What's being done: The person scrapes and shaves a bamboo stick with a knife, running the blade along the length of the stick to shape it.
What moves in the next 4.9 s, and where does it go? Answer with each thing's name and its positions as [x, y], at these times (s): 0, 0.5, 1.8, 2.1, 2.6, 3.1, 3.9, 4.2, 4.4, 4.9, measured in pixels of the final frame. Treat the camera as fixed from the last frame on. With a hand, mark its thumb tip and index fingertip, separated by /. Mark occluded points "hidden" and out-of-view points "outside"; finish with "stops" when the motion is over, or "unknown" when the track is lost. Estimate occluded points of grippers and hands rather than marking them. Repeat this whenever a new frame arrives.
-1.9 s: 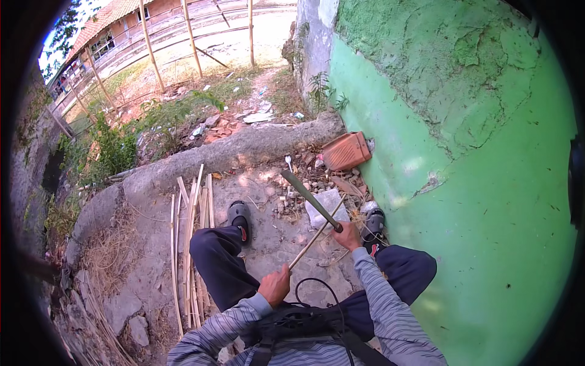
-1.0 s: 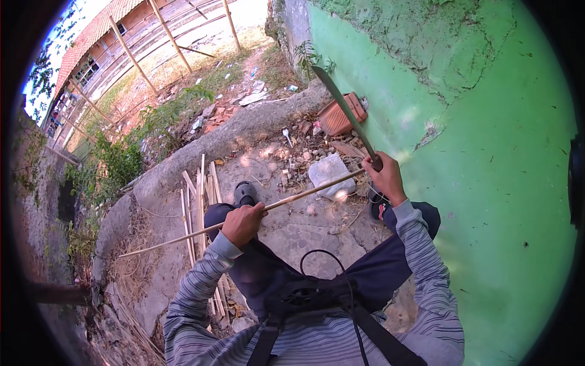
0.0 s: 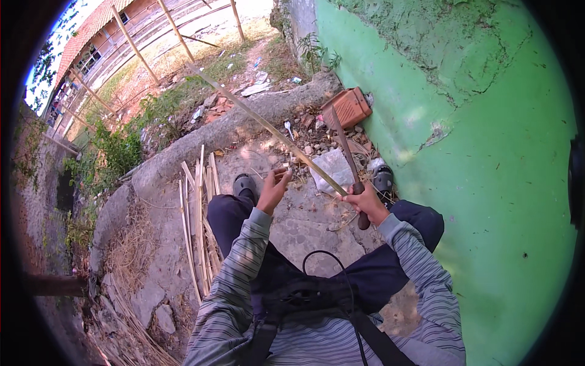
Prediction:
long knife with brown wooden handle: [349, 161] [336, 170] [267, 192] [269, 199] [269, 201] [270, 199] [287, 180] [285, 176] [286, 174] [315, 158]
split bamboo stick: [272, 130] [288, 125] [290, 190] [294, 189] [296, 191] [297, 191] [292, 199] [287, 191] [285, 179] [292, 168]
left hand: [289, 171]/[287, 171] [328, 181]/[331, 184] [274, 248]/[266, 252] [280, 244]/[273, 245] [280, 249]/[276, 247] [279, 249]/[277, 247] [281, 246]/[277, 227] [262, 237]/[271, 223] [228, 228]/[251, 220] [264, 198]/[268, 195]
right hand: [344, 199]/[351, 196] [331, 205]/[337, 199] [311, 223]/[308, 221] [310, 227]/[308, 226] [308, 230]/[306, 227] [307, 225]/[306, 222] [310, 216]/[311, 212] [305, 213]/[306, 211] [303, 212]/[304, 211] [317, 205]/[318, 201]

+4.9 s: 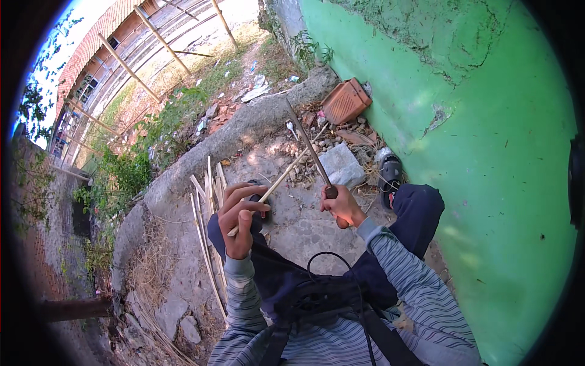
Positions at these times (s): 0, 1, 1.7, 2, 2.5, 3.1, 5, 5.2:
long knife with brown wooden handle: [315, 157] [248, 225] [256, 228] [254, 233] [267, 211] [258, 219] [266, 191] [281, 174]
split bamboo stick: [285, 174] [292, 203] [297, 208] [298, 210] [297, 208] [292, 209] [282, 207] [283, 208]
left hand: [259, 208]/[266, 203] [220, 310]/[255, 303] [293, 323]/[267, 302] [293, 321]/[268, 302] [294, 317]/[268, 301] [268, 306]/[265, 301] [212, 298]/[249, 299] [210, 296]/[248, 297]
right hand: [323, 205]/[324, 200] [310, 246]/[306, 241] [320, 246]/[316, 242] [321, 249]/[318, 245] [321, 234]/[320, 231] [316, 237]/[313, 234] [308, 216]/[310, 215] [314, 208]/[314, 208]

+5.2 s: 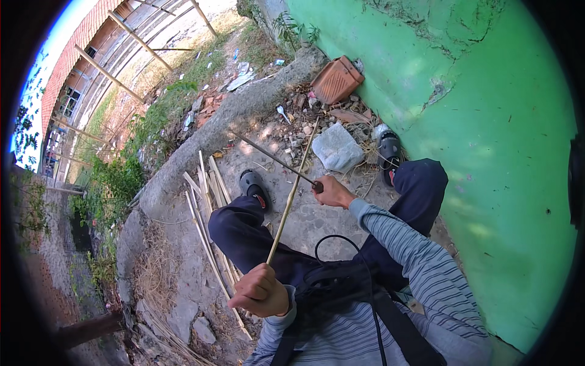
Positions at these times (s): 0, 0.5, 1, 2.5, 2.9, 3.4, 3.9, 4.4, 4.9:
long knife with brown wooden handle: [279, 161] [297, 161] [300, 151] [221, 231] [225, 223] [244, 194] [240, 194] [250, 185] [252, 180]
split bamboo stick: [290, 199] [288, 201] [271, 195] [267, 235] [272, 228] [273, 226] [264, 223] stops
left hand: [224, 306]/[263, 300] [286, 282]/[265, 260] [203, 265]/[241, 247] [182, 346]/[219, 320] [181, 329]/[225, 310] [181, 321]/[225, 307] [165, 310]/[211, 303] [166, 310]/[211, 302] [163, 304]/[209, 301]
right hand: [317, 193]/[317, 193] [316, 196]/[314, 196] [315, 194]/[311, 192] [302, 256]/[300, 252] [304, 250]/[300, 246] [309, 226]/[305, 224] [299, 225]/[294, 222] [304, 217]/[304, 218] [305, 209]/[304, 211]

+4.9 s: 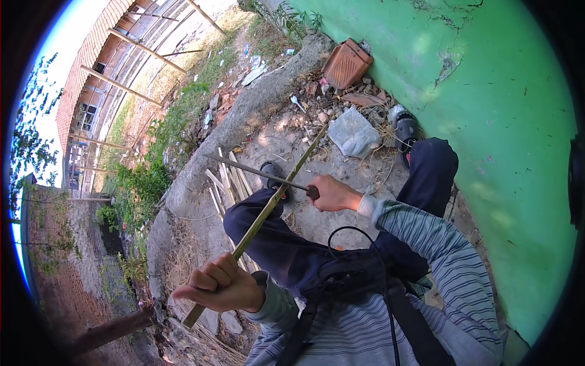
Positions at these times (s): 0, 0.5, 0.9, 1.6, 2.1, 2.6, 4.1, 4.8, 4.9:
long knife with brown wooden handle: [263, 174] [329, 159] [339, 154] [291, 162] [274, 174] [271, 171] [260, 188] [272, 173] [261, 185]
split bamboo stick: [264, 215] [260, 217] [255, 216] [245, 214] [249, 214] [252, 218] [260, 218] stops
left hand: [172, 294]/[214, 291] [176, 304]/[207, 280] [220, 251]/[209, 233] [188, 278]/[210, 252] [192, 274]/[208, 254] [221, 267]/[209, 253] [201, 270]/[236, 265] stops
right hand: [318, 199]/[318, 201] [334, 183]/[334, 187] [339, 179]/[338, 175] [327, 192]/[329, 191] [320, 205]/[316, 198] [314, 205]/[313, 202] [314, 210]/[313, 209] [314, 196]/[315, 194] [312, 204]/[313, 203]

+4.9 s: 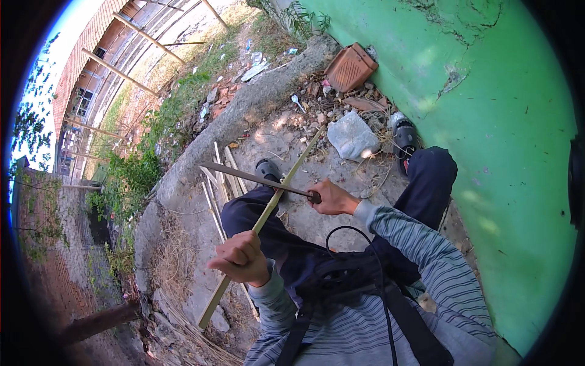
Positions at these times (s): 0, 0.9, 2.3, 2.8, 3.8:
long knife with brown wooden handle: [261, 181] [294, 162] [275, 170] [296, 158] [338, 166]
left hand: [202, 266]/[240, 265] [216, 268]/[250, 267] [214, 265]/[238, 270] unknown
right hand: [312, 204]/[313, 203] [326, 193]/[325, 192] [317, 194]/[316, 192] [326, 188]/[327, 186] [346, 190]/[347, 190]

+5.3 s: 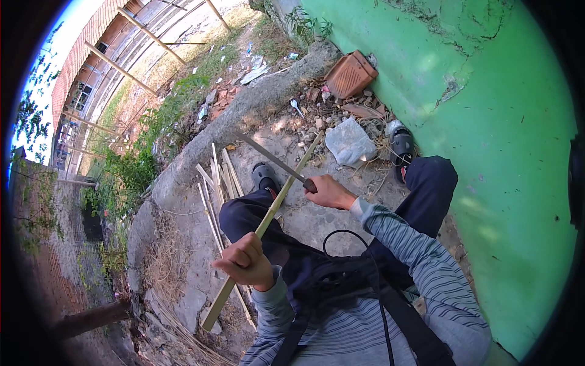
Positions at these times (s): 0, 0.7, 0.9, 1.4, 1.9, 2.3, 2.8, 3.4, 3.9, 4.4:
long knife with brown wooden handle: [281, 164] [249, 191] [267, 173] [279, 163] [294, 157] [248, 182] [255, 174] [272, 165] [262, 172] [271, 168]
left hand: [209, 266]/[243, 267] [193, 265]/[227, 261] [203, 284]/[229, 258] [216, 281]/[235, 256] [212, 275]/[238, 259] [218, 265]/[239, 253] [223, 272]/[249, 262] [221, 273]/[249, 264] [225, 274]/[251, 265] [236, 278]/[250, 268]
right hand: [308, 194]/[312, 191] [292, 216]/[298, 207] [296, 204]/[305, 199] [301, 195]/[309, 192] [310, 187]/[317, 188] [294, 208]/[301, 203] [297, 207]/[301, 202] [302, 197]/[309, 194] [300, 205]/[307, 202] [305, 201]/[311, 197]

